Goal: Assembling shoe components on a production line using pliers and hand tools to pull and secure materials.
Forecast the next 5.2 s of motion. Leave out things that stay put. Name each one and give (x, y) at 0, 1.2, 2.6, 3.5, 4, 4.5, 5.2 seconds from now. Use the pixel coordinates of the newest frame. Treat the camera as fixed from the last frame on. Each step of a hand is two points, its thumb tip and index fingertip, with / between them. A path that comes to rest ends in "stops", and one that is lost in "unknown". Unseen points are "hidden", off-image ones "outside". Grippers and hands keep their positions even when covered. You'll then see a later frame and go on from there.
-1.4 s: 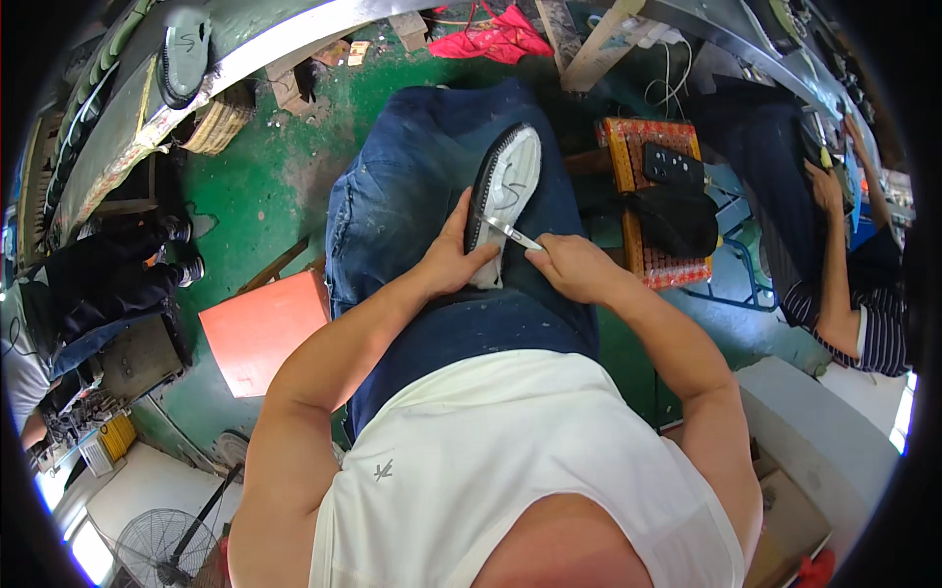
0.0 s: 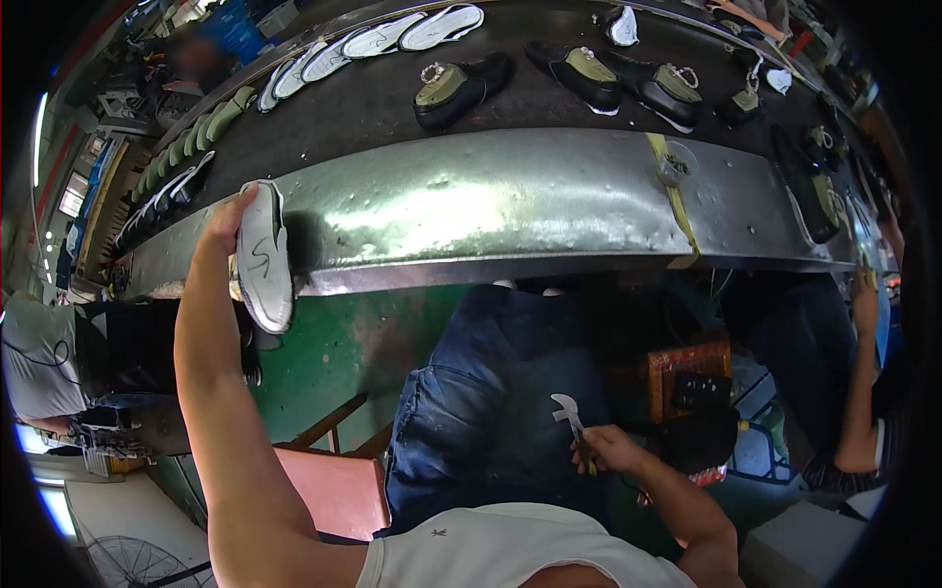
metal lasting pliers: (575, 428) (505, 482) (504, 449) (542, 553) stops
black shoe on green last: (265, 259) (502, 444) (504, 436) (530, 454) (528, 462) (549, 418) (529, 399)
left hand: (258, 191)/(268, 206) (493, 405)/(497, 370) (497, 382)/(502, 361) (517, 491)/(503, 426) (495, 439)/(503, 405) (533, 443)/(529, 382) (533, 420)/(517, 362)
right hand: (585, 432)/(574, 451) (547, 447)/(540, 437) (535, 424)/(541, 413) (555, 424)/(530, 438) (556, 452)/(532, 457) (564, 419)/(549, 440) (526, 421)/(537, 359)

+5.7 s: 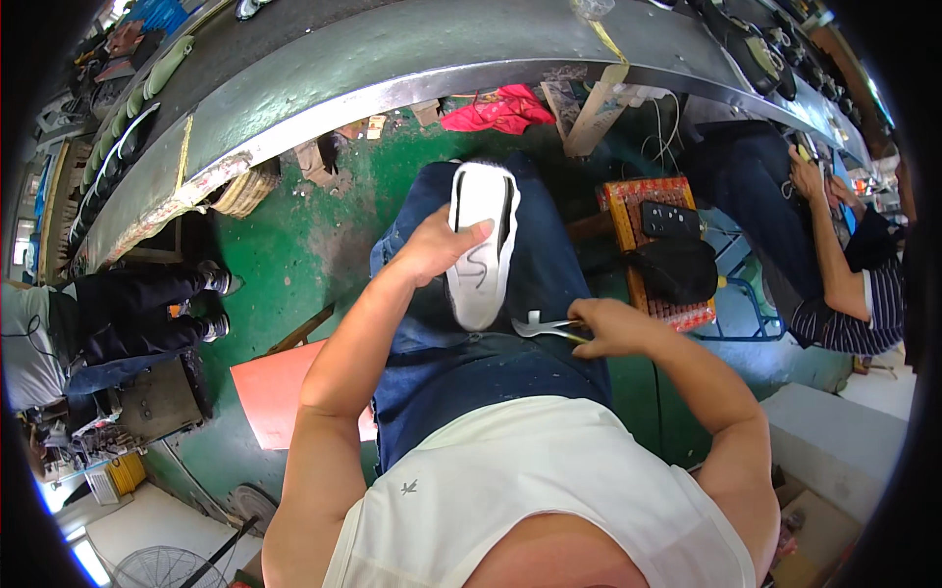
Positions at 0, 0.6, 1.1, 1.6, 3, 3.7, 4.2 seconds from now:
metal lasting pliers: (556, 328) (534, 281) (511, 283) (534, 240) (570, 251) (540, 264) (544, 265)
black shoe on green last: (481, 243) (505, 270) (502, 256) (507, 254) (483, 228) (502, 267) (506, 267)
left hand: (493, 225)/(486, 216) (482, 315)/(488, 256) (462, 246)/(471, 244) (492, 264)/(490, 231) (456, 258)/(430, 200) (476, 273)/(476, 227) (487, 251)/(479, 257)
right hand: (579, 356)/(573, 319) (557, 313)/(555, 300) (527, 312)/(532, 299) (557, 273)/(562, 264) (577, 262)/(565, 277) (547, 304)/(552, 301) (556, 302)/(557, 307)

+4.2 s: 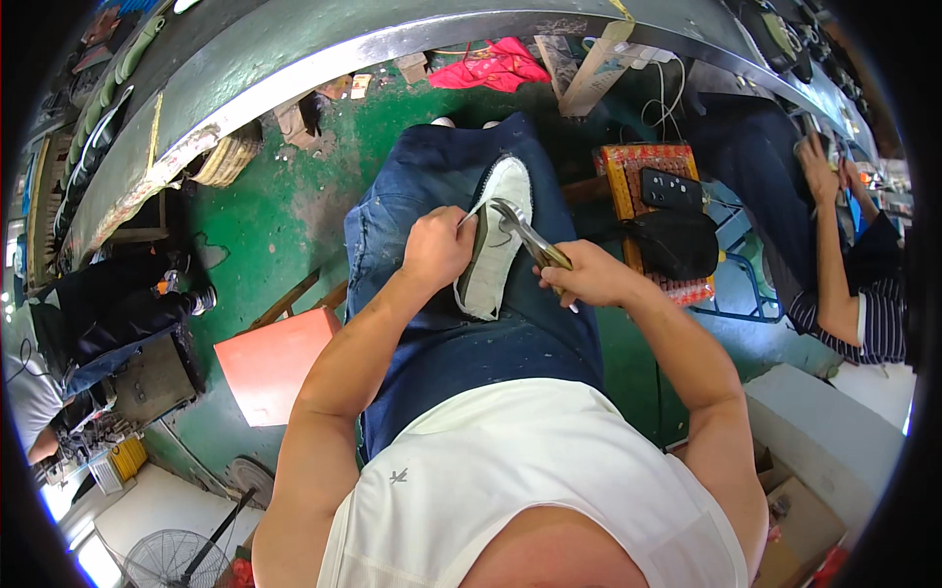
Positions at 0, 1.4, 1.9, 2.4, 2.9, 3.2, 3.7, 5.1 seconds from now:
metal lasting pliers: (533, 241) (530, 250) (524, 199) (534, 263) (536, 275) (540, 277) (548, 294) outside
black shoe on green last: (493, 237) (497, 235) (503, 241) (498, 239) (502, 240) (505, 240) (507, 232) outside
left hand: (472, 219)/(464, 225) (495, 199)/(498, 196) (514, 205)/(502, 202) (509, 209)/(501, 203) (510, 214)/(501, 205) (513, 237)/(490, 199) (497, 286)/(466, 230) outside
right hand: (547, 276)/(548, 280) (522, 260)/(519, 274) (539, 205)/(551, 224) (562, 286)/(552, 261) (556, 297)/(560, 286) (564, 303)/(572, 295) (566, 317)/(575, 320) outside

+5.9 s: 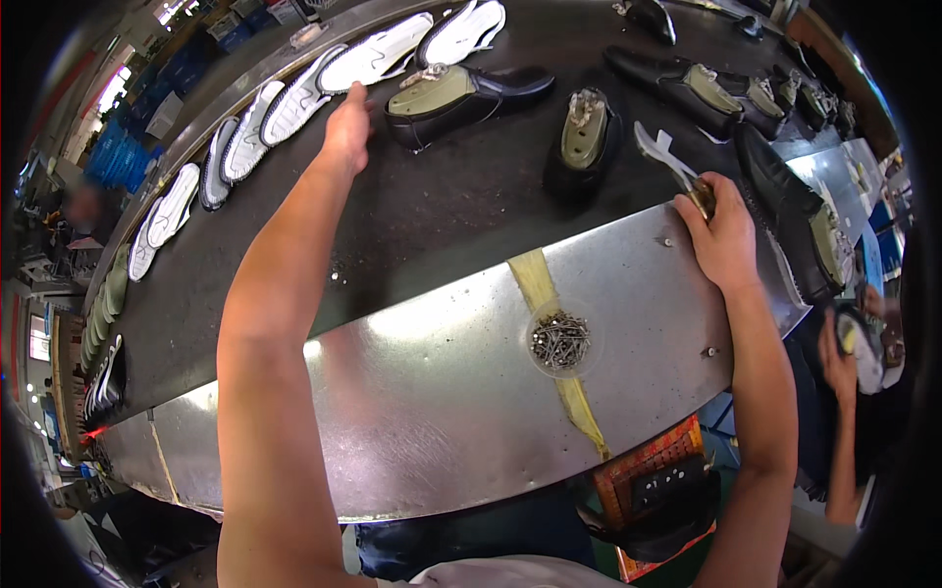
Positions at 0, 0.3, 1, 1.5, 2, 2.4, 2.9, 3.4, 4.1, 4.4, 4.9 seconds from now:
metal lasting pliers: (680, 171) (684, 175) (653, 169) (665, 157) (575, 414) (518, 573) outside (447, 575) outside outside outside
black shoe with white insole: (377, 53) (377, 53) (355, 85) (307, 217) (244, 450) (257, 465) outside outside outside outside outside
black shoe with white insole: (302, 96) (302, 96) (308, 86) (261, 195) (194, 385) (211, 360) stops
left hand: (359, 83)/(369, 96) (375, 54)/(388, 72) (310, 112)/(297, 113) (241, 257)/(221, 280) (234, 484)/(186, 448) (268, 419)/(243, 359) outside/(442, 562) outside/(452, 568) outside/(429, 559) outside/(427, 558) (430, 577)/(426, 550)
right hand: (684, 202)/(704, 183) (691, 205)/(710, 186) (659, 203)/(682, 183) (671, 193)/(693, 180) (579, 468)/(603, 422) outside/(528, 587) outside/(497, 587) outside/(463, 580) outside outside outside

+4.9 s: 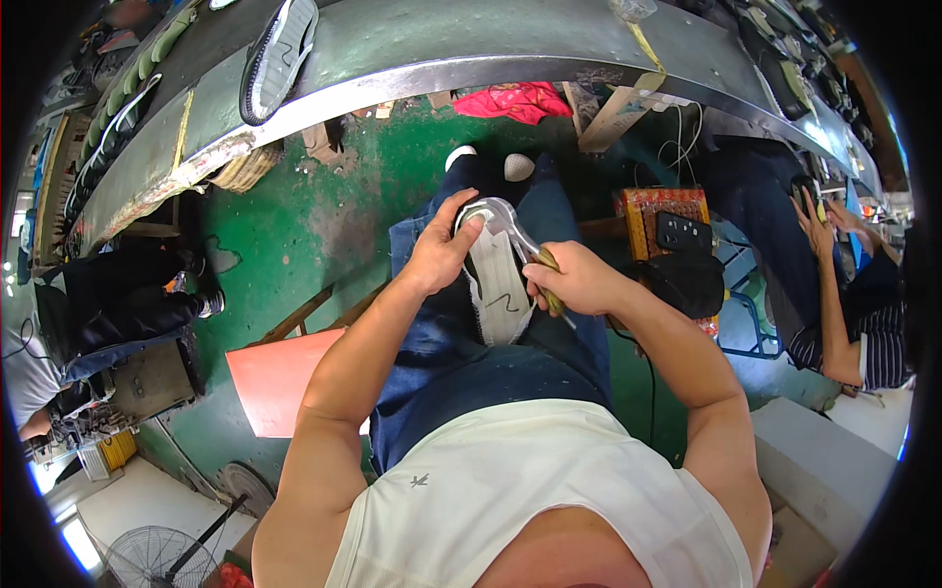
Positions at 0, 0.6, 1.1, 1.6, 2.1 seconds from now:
metal lasting pliers: (528, 253) (526, 265) (523, 246) (555, 293) (585, 315)
black shoe with white insole: (496, 272) (500, 278) (493, 278) (499, 278) (512, 293)
left hand: (480, 223)/(478, 195) (481, 220)/(478, 197) (477, 230)/(471, 196) (484, 235)/(480, 197) (511, 335)/(524, 308)
right hand: (526, 273)/(536, 290) (547, 295)/(556, 285) (529, 268)/(533, 256) (585, 315)/(565, 284) (529, 307)/(543, 283)

